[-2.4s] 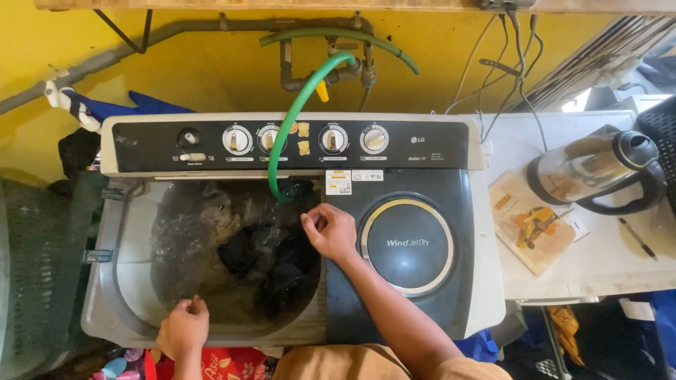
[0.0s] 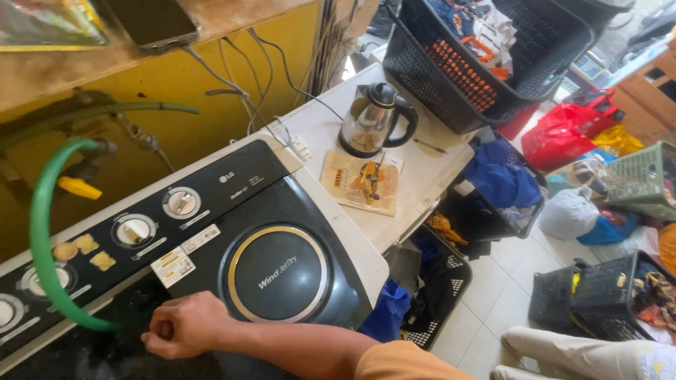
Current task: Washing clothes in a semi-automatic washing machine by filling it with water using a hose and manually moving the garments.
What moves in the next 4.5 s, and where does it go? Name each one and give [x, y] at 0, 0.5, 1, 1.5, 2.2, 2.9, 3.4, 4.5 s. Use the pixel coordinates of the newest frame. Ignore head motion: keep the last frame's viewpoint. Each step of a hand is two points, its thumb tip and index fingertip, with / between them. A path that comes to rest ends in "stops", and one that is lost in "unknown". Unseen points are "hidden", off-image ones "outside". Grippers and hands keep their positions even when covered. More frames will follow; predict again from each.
right hand: [145, 335]/[159, 335] [151, 348]/[148, 344] [137, 344]/[151, 345] [134, 343]/[149, 341] [133, 345]/[151, 343] [134, 345]/[150, 343] [133, 345]/[150, 343] [120, 240]/[155, 237]

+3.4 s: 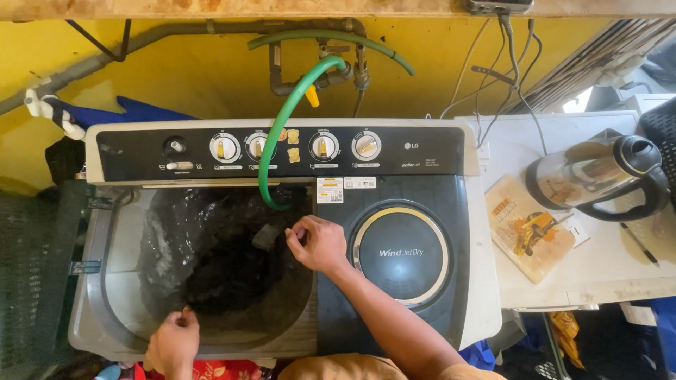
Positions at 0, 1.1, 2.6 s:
right hand: [288, 230]/[296, 236] [317, 148]/[336, 160] [397, 202]/[395, 206]

